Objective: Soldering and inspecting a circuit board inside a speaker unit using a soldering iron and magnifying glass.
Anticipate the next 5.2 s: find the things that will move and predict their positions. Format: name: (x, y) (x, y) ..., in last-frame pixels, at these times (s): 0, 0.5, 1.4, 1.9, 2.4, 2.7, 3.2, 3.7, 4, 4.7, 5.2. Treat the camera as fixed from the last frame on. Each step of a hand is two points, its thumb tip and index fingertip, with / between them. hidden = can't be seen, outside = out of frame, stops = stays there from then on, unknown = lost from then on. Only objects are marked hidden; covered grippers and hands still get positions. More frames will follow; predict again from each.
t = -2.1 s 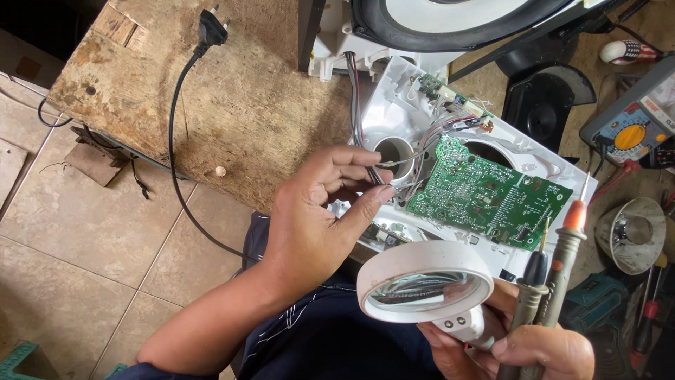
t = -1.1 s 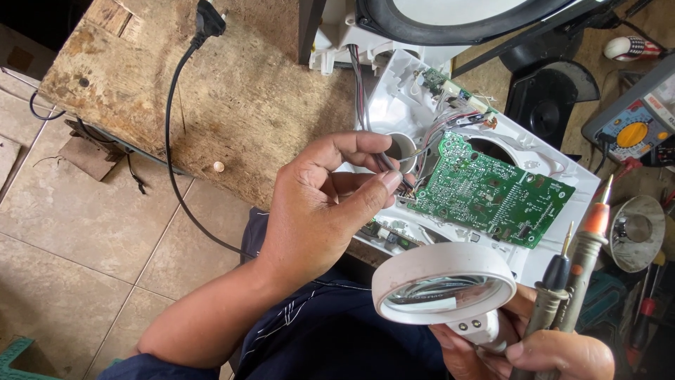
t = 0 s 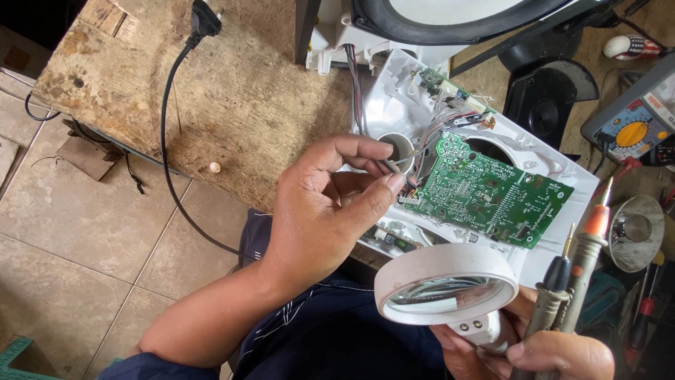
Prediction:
white magnifying glass: (446, 286) (448, 287) (446, 286) (443, 282) (443, 282) (441, 279) (439, 279) (437, 278) (435, 276) (435, 286) (429, 293)
red multimeter probe: (584, 266) (582, 267) (581, 264) (573, 259) (573, 260) (570, 257) (570, 256) (565, 256) (563, 255) (567, 263) (562, 268)
black multimeter probe: (550, 302) (548, 303) (548, 301) (542, 297) (540, 297) (537, 294) (537, 293) (532, 292) (531, 291) (532, 299) (526, 305)
gray and black wire with white connector: (360, 118) (361, 121) (363, 124) (363, 123) (363, 122) (363, 122) (364, 121) (364, 121) (364, 121) (355, 127) (334, 127)
left hand: (397, 181)/(388, 155) (400, 184)/(392, 163) (399, 198)/(400, 168) (398, 195)/(400, 170) (391, 188)/(402, 176) (389, 192)/(408, 163) (390, 185)/(396, 180) (385, 179)/(385, 192) (383, 177)/(383, 190) (399, 209)/(381, 203) (364, 198)/(357, 189)
right hand: (454, 325)/(517, 345) (454, 330)/(523, 352) (436, 311)/(520, 344) (440, 314)/(520, 341) (451, 325)/(516, 345) (439, 317)/(517, 340) (436, 303)/(513, 342) (439, 315)/(510, 337) (425, 304)/(506, 337) (449, 330)/(513, 343) (444, 333)/(505, 349)

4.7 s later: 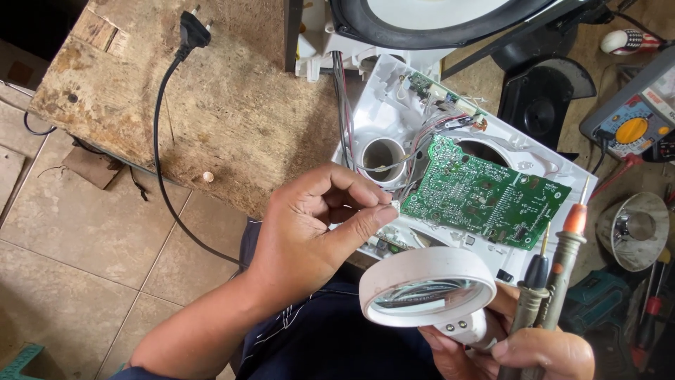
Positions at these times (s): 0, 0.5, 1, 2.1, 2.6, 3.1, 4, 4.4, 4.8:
white magnifying glass: (427, 290) (423, 295) (309, 298) hidden (636, 305) (567, 256) stops
red multimeter probe: (563, 264) (558, 269) (411, 273) (266, 265) (155, 353) (278, 337) (328, 364) (288, 215) (346, 163)
black multimeter probe: (528, 301) (522, 307) (387, 314) hidden hidden hidden outside (518, 353) (535, 348)
gray and black wire with white connector: (344, 132) (325, 131) (297, 106) (296, 119) stops
left hand: (390, 213)/(373, 207) (356, 203)/(348, 194) (252, 178)/(249, 165) (293, 323)/(307, 297) (182, 313)/(176, 324) (296, 334)/(302, 324) (365, 336)/(374, 326) (336, 196)/(330, 180) (366, 169)/(361, 178)
right hand: (446, 333)/(509, 347) (440, 337)/(501, 352) (336, 331)/(379, 342) (303, 346)/(299, 329) (580, 329)/(636, 319) (543, 289)/(589, 273) outside/(463, 339) (486, 314)/(493, 296) (498, 310)/(510, 285)

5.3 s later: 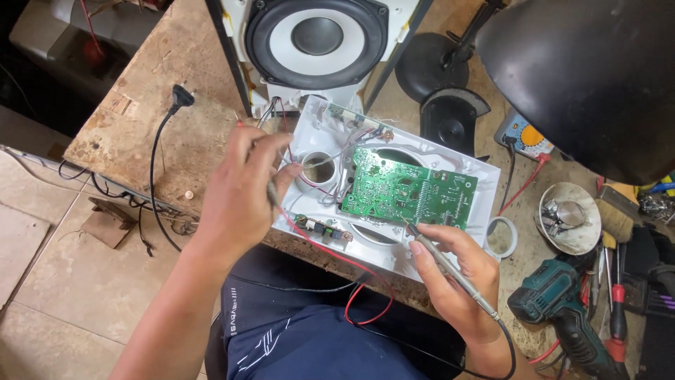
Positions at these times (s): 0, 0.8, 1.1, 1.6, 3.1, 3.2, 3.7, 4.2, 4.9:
red multimeter probe: (264, 177) (214, 235) (226, 221) (216, 215) (206, 221) stops
black multimeter probe: (454, 273) (418, 295) (414, 303) (410, 301) (429, 181) (437, 176) (413, 187) (408, 188) (406, 187)
left hand: (294, 169)/(285, 142) (231, 229)/(229, 221) (245, 227)/(237, 216) (237, 218)/(233, 220) (237, 214)/(230, 215) (237, 215)/(230, 215) (228, 216)/(228, 212) stops
right hand: (416, 249)/(421, 230) (385, 272)/(392, 252) (380, 277)/(387, 256) (376, 278)/(384, 258) (400, 158)/(406, 152) (401, 150)/(407, 146) (391, 161)/(402, 152) (391, 160)/(399, 152) (387, 158)/(393, 150)

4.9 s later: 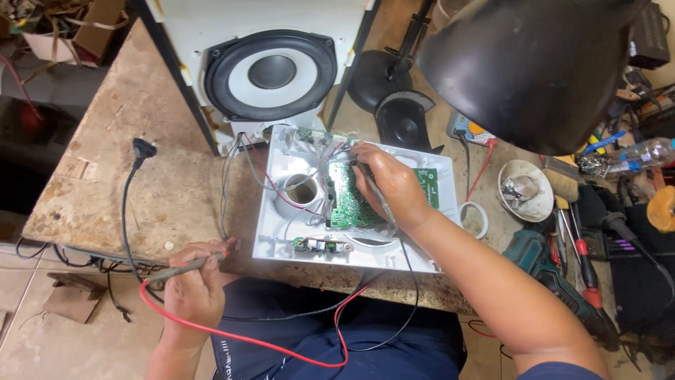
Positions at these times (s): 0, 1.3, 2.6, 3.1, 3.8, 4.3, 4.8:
black multimeter probe: (377, 192) (263, 304) (271, 298) (271, 301) (281, 290) (260, 319) (248, 228)
left hand: (210, 258)/(211, 257) (214, 257)/(207, 260) (218, 255)/(211, 256) (217, 257)/(210, 259) (216, 258)/(209, 259) (210, 261)/(203, 260) (187, 268)/(204, 259)
right hand: (354, 169)/(358, 161) (245, 289)/(237, 281) (251, 287)/(240, 275) (251, 290)/(243, 279) (259, 278)/(254, 267) (235, 309)/(234, 294) (227, 241)/(230, 236)

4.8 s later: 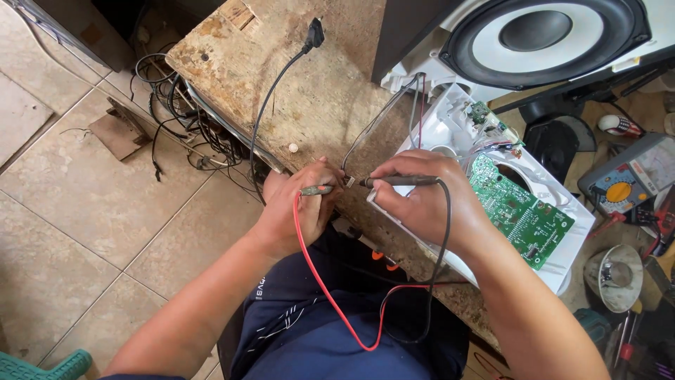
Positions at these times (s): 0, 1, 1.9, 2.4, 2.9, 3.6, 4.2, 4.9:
left hand: (329, 189)/(338, 186) (341, 191)/(335, 181) (346, 192)/(336, 183) (341, 188)/(333, 184) (347, 192)/(337, 186) stops

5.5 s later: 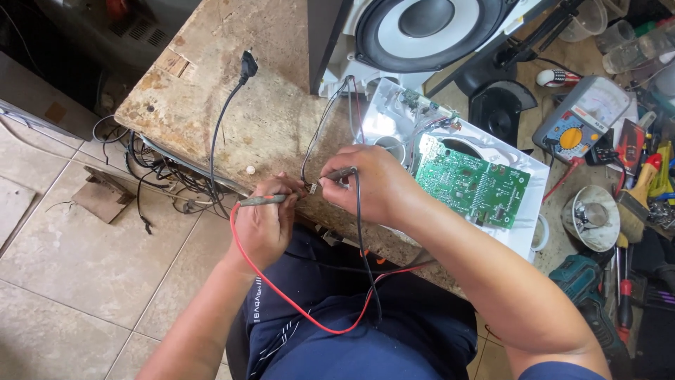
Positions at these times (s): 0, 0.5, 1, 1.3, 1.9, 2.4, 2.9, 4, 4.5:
red multimeter probe: (265, 199) (264, 200) (263, 200) (264, 199) (269, 199) (283, 218) (284, 151) (280, 147) (286, 151)
black multimeter probe: (340, 174) (340, 174) (334, 174) (334, 174) (443, 322) (589, 288) (543, 204) (519, 185) (543, 282)
left hand: (298, 197)/(289, 192) (299, 196)/(290, 192) (292, 199)/(292, 197) (293, 198)/(293, 197) (294, 200)/(294, 195) (301, 212)/(298, 208) (293, 148)/(293, 127) (292, 142)/(293, 128) (298, 144)/(300, 135)
right hand: (325, 183)/(328, 186) (324, 179)/(328, 185) (321, 185)/(323, 183) (322, 186)/(324, 186) (426, 323)/(418, 296) (574, 268)/(584, 259) (493, 233)/(527, 197) (475, 222)/(503, 193) (516, 273)/(545, 268)

